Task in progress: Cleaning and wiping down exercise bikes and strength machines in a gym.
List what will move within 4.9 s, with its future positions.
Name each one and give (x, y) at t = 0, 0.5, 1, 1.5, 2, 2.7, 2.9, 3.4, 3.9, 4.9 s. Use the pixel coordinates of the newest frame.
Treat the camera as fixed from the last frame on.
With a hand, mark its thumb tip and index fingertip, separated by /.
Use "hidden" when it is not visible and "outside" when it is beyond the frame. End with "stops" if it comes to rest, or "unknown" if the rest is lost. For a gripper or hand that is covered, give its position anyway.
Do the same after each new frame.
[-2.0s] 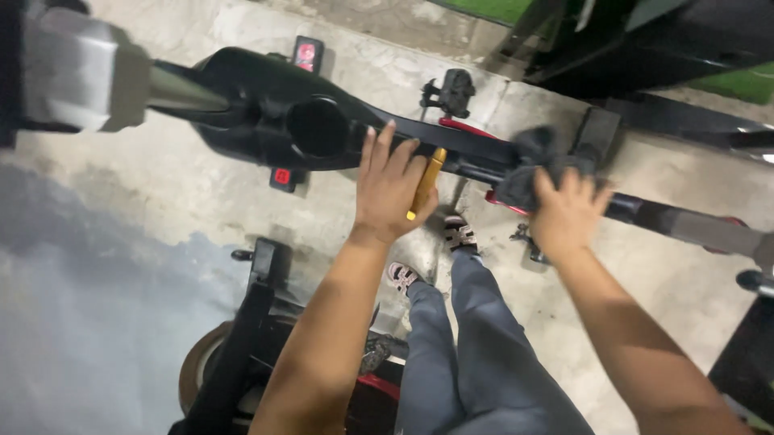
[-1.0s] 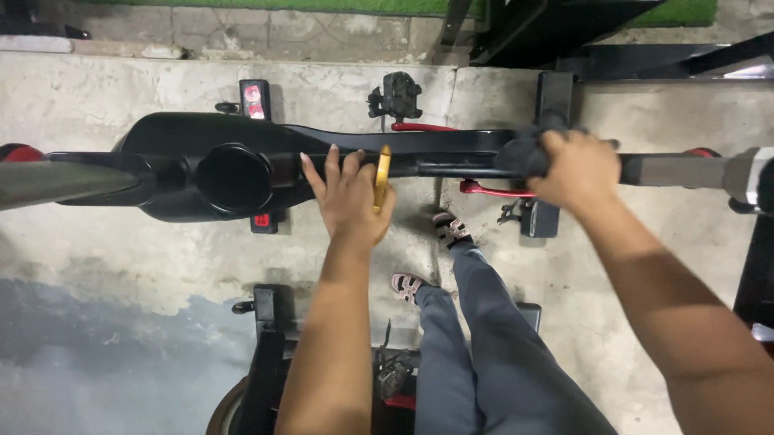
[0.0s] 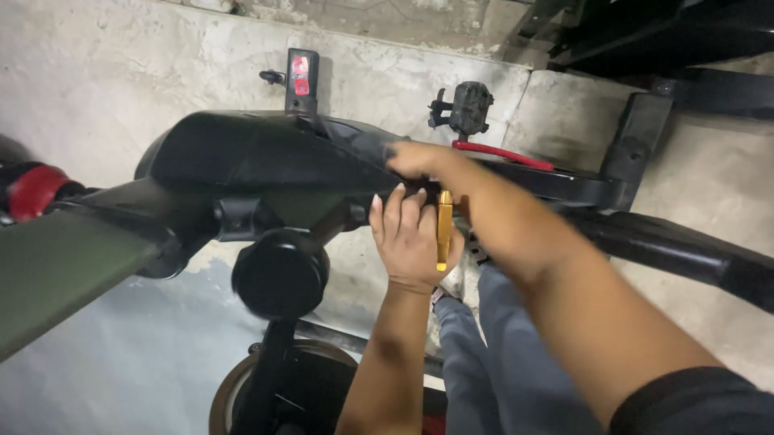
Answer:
gold spray bottle: (445, 232) (446, 231) (449, 224) (412, 285) (306, 347) (243, 427) (238, 432) outside outside (263, 357)
dark grey cleaning cloth: (363, 144) (436, 159) (576, 169) (450, 172) (353, 269) (283, 253) (357, 234) (154, 241) (243, 242) (252, 188)
left hand: (450, 221)/(433, 205) (452, 224)/(435, 204) (455, 221)/(438, 205) (418, 273)/(402, 261) (311, 336)/(293, 336) (245, 415)/(235, 424) (242, 424)/(230, 429) outside (215, 433)/outside (261, 348)/(261, 353)
right hand: (389, 167)/(379, 153) (478, 181)/(458, 162) (610, 187)/(627, 168) (467, 204)/(464, 160) (382, 297)/(356, 278) (346, 266)/(316, 258) (402, 255)/(374, 242) (206, 259)/(141, 244) (265, 250)/(264, 235) (290, 207)/(270, 198)

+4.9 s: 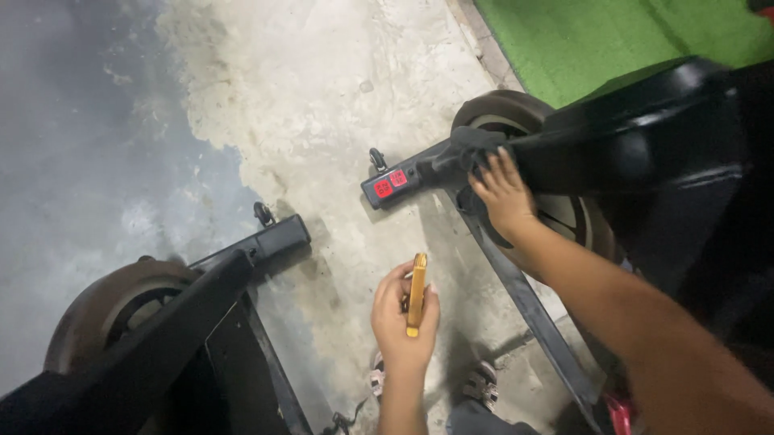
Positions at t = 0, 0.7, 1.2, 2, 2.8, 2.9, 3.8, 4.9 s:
gold spray bottle: (416, 300) (397, 262) (394, 250) (397, 249) (439, 290) (446, 292) (500, 334) (517, 346)
dark grey cleaning cloth: (476, 153) (435, 158) (428, 170) (428, 174) (495, 211) (489, 210) (555, 235) (537, 278)
left hand: (430, 289)/(420, 293) (406, 255)/(392, 241) (404, 243)/(399, 244) (407, 244)/(400, 238) (450, 284)/(435, 283) (456, 287)/(440, 287) (517, 331)/(496, 319) (530, 344)/(512, 341)
right hand: (485, 200)/(472, 175) (441, 165)/(439, 149) (435, 191)/(434, 182) (434, 192)/(438, 184) (493, 240)/(520, 200) (496, 239)/(524, 202) (596, 262)/(576, 241) (533, 292)/(545, 272)

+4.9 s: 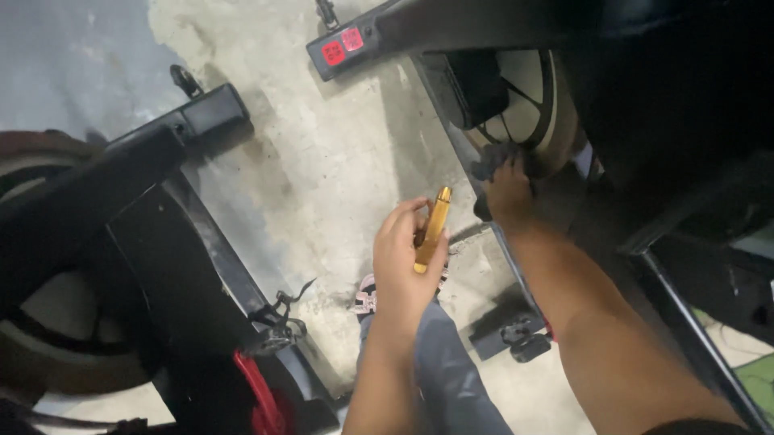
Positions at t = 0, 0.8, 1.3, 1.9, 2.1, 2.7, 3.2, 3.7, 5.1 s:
gold spray bottle: (431, 234) (462, 236) (567, 292) (627, 318) (669, 343) (700, 375) (689, 382) (681, 378) outside
dark grey cleaning cloth: (496, 167) (493, 173) (558, 220) (614, 262) (589, 312) (672, 268) (688, 271) (693, 270) (716, 349)
left hand: (445, 233)/(426, 229) (477, 237)/(458, 229) (583, 294)/(577, 256) (646, 327)/(649, 283) (690, 353)/(695, 311) (720, 395)/(720, 353) (705, 398)/(702, 357) (694, 390)/(696, 358) outside
right hand: (489, 182)/(505, 160) (495, 190)/(501, 174) (582, 244)/(574, 217) (594, 287)/(589, 270) (596, 340)/(595, 318) (673, 316)/(719, 289) (663, 299)/(723, 286) (665, 298)/(727, 286) (680, 391)/(693, 379)

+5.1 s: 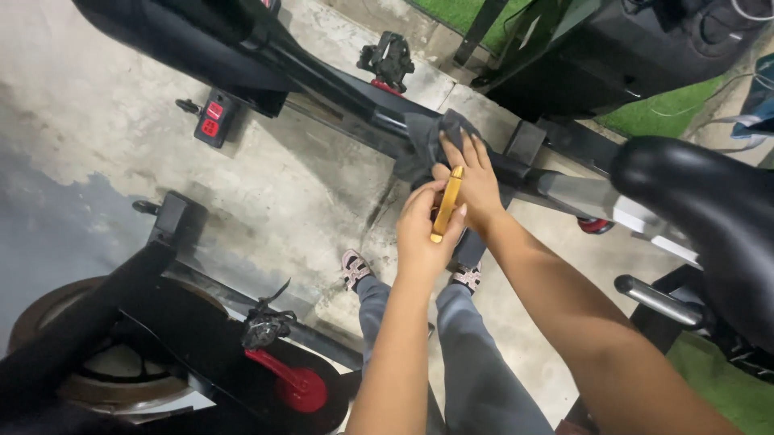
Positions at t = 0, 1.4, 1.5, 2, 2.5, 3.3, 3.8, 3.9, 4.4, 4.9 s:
gold spray bottle: (445, 208) (547, 250) (551, 255) (500, 241) (439, 225) (402, 218) (405, 221) (406, 224) (395, 220) (362, 241)
dark grey cleaning cloth: (435, 143) (602, 250) (598, 248) (534, 225) (498, 200) (429, 182) (466, 197) (474, 199) (434, 186) (399, 181)
left hand: (463, 208)/(447, 188) (558, 261)/(548, 232) (561, 264)/(550, 235) (510, 245)/(500, 225) (452, 226)/(439, 213) (414, 220)/(403, 206) (417, 223)/(407, 210) (417, 225)/(408, 212) (407, 219)/(395, 207) (352, 221)/(334, 208)
right hand: (438, 186)/(441, 173) (649, 254)/(612, 221) (643, 245)/(602, 214) (567, 216)/(549, 196) (526, 195)/(506, 180) (424, 190)/(432, 176) (463, 213)/(468, 196) (478, 200)/(481, 195) (425, 199)/(431, 188) (408, 208)/(398, 184)

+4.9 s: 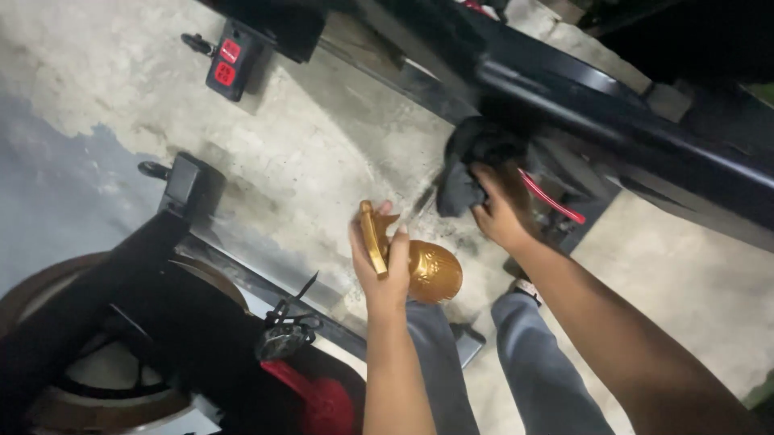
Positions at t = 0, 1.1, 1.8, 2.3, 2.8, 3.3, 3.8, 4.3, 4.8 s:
gold spray bottle: (414, 260) (392, 162) (354, 183) (389, 195) (397, 237) (383, 281) outside hidden hidden
dark grey cleaning cloth: (472, 163) (465, 97) (403, 89) (501, 123) (418, 172) (463, 68) (436, 120) (241, 307) hidden
left hand: (401, 228)/(373, 205) (394, 127)/(390, 137) (362, 168)/(355, 159) (399, 184)/(388, 170) (406, 218)/(392, 205) (387, 247)/(350, 222) outside/(252, 403) unknown
right hand: (480, 204)/(470, 167) (455, 111)/(478, 94) (416, 105)/(405, 87) (447, 127)/(451, 110) (421, 177)/(426, 167) (501, 76)/(530, 37) (470, 131)/(453, 80) (255, 304)/(246, 180) unknown

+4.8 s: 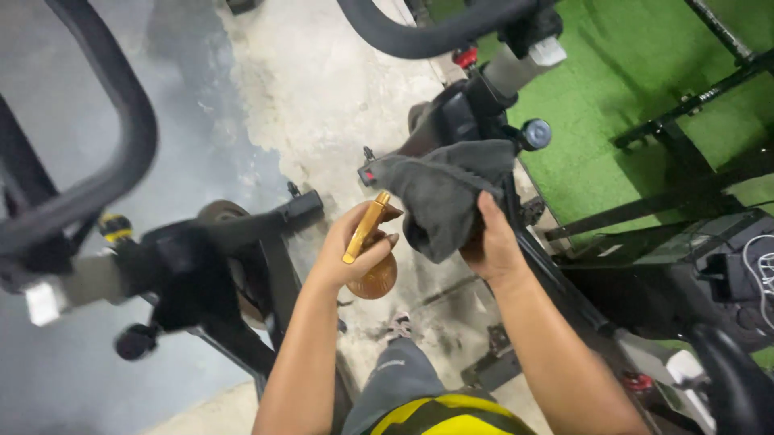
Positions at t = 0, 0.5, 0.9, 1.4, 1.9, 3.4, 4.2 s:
gold spray bottle: (370, 254) (307, 242) (344, 182) (319, 119) outside outside outside
dark grey cleaning cloth: (445, 191) (413, 159) (396, 83) (327, 35) outside outside outside
left hand: (391, 240)/(393, 213) (330, 228)/(331, 198) (367, 168)/(353, 122) (318, 92)/(301, 65) outside outside outside
right hand: (481, 195)/(454, 181) (441, 158)/(422, 149) (405, 100)/(397, 82) (326, 30)/(314, 5) outside outside outside

